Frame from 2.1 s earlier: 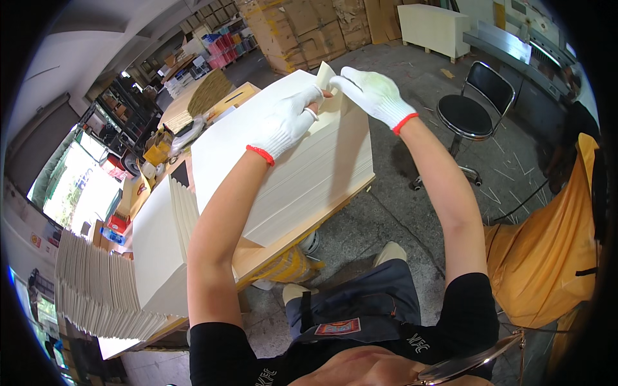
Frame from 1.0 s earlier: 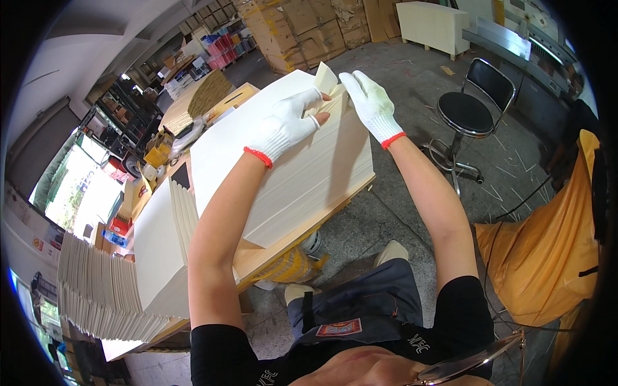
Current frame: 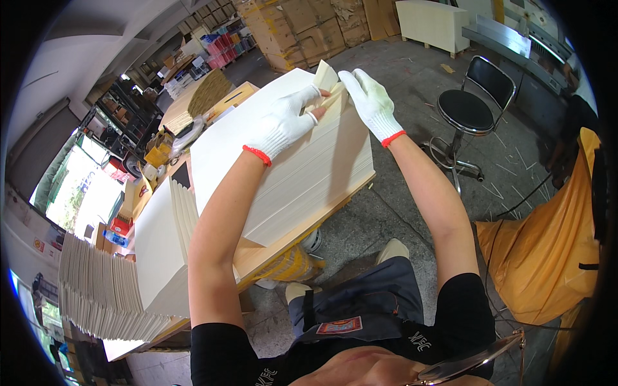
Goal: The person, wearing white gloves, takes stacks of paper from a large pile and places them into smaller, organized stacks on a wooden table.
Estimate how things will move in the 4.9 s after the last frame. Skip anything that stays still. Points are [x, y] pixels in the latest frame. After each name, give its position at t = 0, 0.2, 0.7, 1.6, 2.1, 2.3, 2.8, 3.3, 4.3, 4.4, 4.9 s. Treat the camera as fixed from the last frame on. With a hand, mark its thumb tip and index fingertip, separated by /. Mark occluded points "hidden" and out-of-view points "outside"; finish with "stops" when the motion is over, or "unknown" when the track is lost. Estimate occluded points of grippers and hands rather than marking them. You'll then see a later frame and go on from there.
batch of white paper sheets: [245, 127] [245, 127] [246, 127] [245, 127] [247, 127] [247, 127] [248, 126] [251, 125] [161, 147] [150, 154] [135, 178]
left hand: [321, 109]/[323, 97] [316, 105]/[321, 96] [323, 109]/[326, 94] [321, 112]/[324, 97] [320, 109]/[325, 97] [324, 112]/[324, 102] [319, 111]/[325, 97] [321, 120]/[336, 94] [111, 113]/[112, 104] [96, 144]/[99, 133] [86, 188]/[89, 179]
right hand: [342, 74]/[351, 88] [341, 74]/[351, 88] [341, 75]/[350, 89] [341, 75]/[351, 89] [341, 78]/[350, 91] [341, 78]/[349, 89] [340, 79]/[351, 90] [350, 76]/[363, 76] [319, 151]/[316, 111] [280, 172]/[281, 124] [198, 222]/[191, 168]

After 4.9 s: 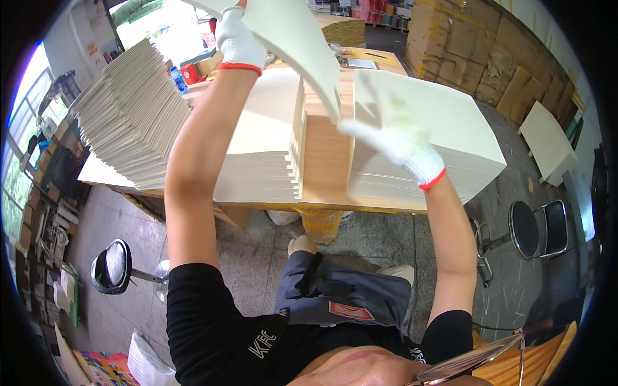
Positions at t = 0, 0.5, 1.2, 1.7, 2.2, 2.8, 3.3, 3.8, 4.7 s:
batch of white paper sheets: [290, 41] [288, 46] [237, 113] [236, 115] [237, 115] [237, 115] [239, 114] [238, 113] [270, 104]
left hand: [236, 4]/[238, 3] [208, 0]/outside [193, 151]/[191, 134] [190, 158]/[184, 153] [181, 155]/[179, 157] [186, 160]/[166, 155] [187, 159]/[169, 156] [190, 160]/[171, 160] [256, 119]/[266, 82]
right hand: [344, 128]/[369, 83] [334, 11]/outside [272, 132]/[295, 116] [277, 153]/[280, 135] [278, 155]/[281, 136] [280, 155]/[278, 139] [281, 153]/[282, 137] [281, 155]/[282, 137] [341, 173]/[342, 143]

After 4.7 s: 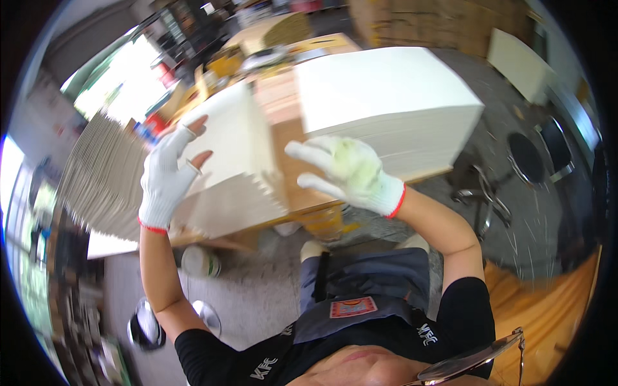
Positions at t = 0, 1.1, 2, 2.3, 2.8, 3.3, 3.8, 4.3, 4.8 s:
batch of white paper sheets: [381, 85] [361, 74] stops
left hand: [210, 156]/[206, 119] [430, 87]/[440, 84] [446, 98]/[447, 83] [442, 90]/[446, 76] [443, 94]/[446, 81] [446, 96]/[446, 83] [447, 100]/[445, 86] [441, 86]/[446, 77] [442, 89]/[448, 77]
right hand: [306, 178]/[295, 149] [465, 68]/[461, 89] [470, 74]/[466, 90] [469, 74]/[463, 91] stops

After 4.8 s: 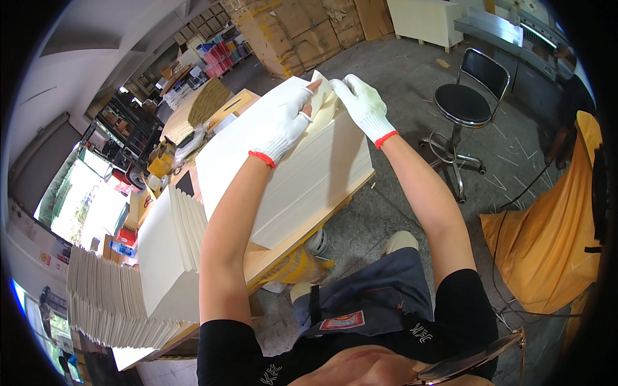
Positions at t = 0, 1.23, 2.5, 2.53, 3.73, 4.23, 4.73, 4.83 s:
left hand: [315, 111]/[317, 94] [313, 112]/[318, 101] [320, 115]/[319, 100] [319, 114]/[319, 100] [320, 115]/[321, 100] [321, 118]/[322, 101] stops

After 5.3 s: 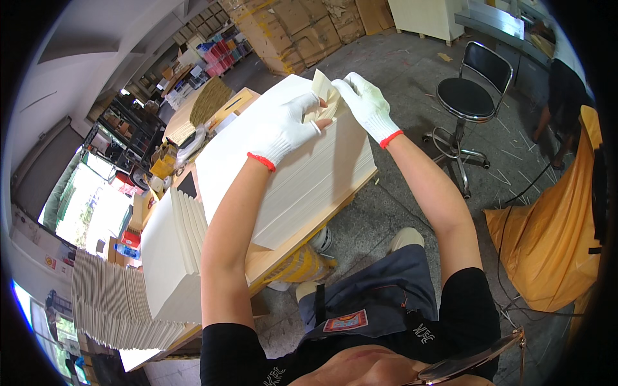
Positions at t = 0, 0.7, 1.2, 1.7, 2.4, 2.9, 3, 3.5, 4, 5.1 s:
batch of white paper sheets: [247, 135] [245, 138] [246, 136] [248, 135] [248, 135] [249, 135] [249, 134] [251, 134] [249, 146] [156, 182]
left hand: [321, 118]/[321, 105] [307, 106]/[317, 93] [315, 108]/[320, 103] [325, 119]/[321, 102] [326, 120]/[321, 107] [322, 119]/[321, 105] [326, 121]/[322, 107] [320, 128]/[329, 103] [308, 128]/[307, 105] [105, 191]/[107, 181]
right hand: [335, 83]/[346, 93] [344, 102]/[358, 101] [334, 81]/[342, 89] [338, 80]/[345, 90] [338, 81]/[349, 94] [336, 84]/[349, 95] [338, 84]/[348, 94] [339, 85]/[351, 90] [321, 157]/[316, 114] [232, 237]/[217, 197]

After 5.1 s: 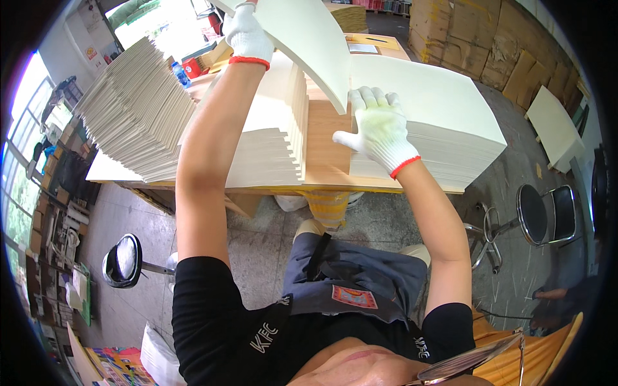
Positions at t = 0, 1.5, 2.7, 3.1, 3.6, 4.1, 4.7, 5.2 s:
batch of white paper sheets: [304, 34] [236, 98] [234, 99] [234, 99] [234, 98] [238, 99] [243, 94] [247, 90]
left hand: outside [197, 138]/[193, 126] [189, 147]/[189, 131] [189, 147]/[190, 130] [188, 148]/[189, 129] [185, 149]/[187, 130] [185, 150]/[185, 133] [180, 150]/[181, 131]
right hand: [336, 135]/[356, 94] [276, 108]/[295, 86] [284, 131]/[276, 112] [283, 133]/[275, 112] [282, 132]/[274, 114] [282, 133]/[275, 115] [277, 131]/[274, 119] [272, 135]/[269, 117]

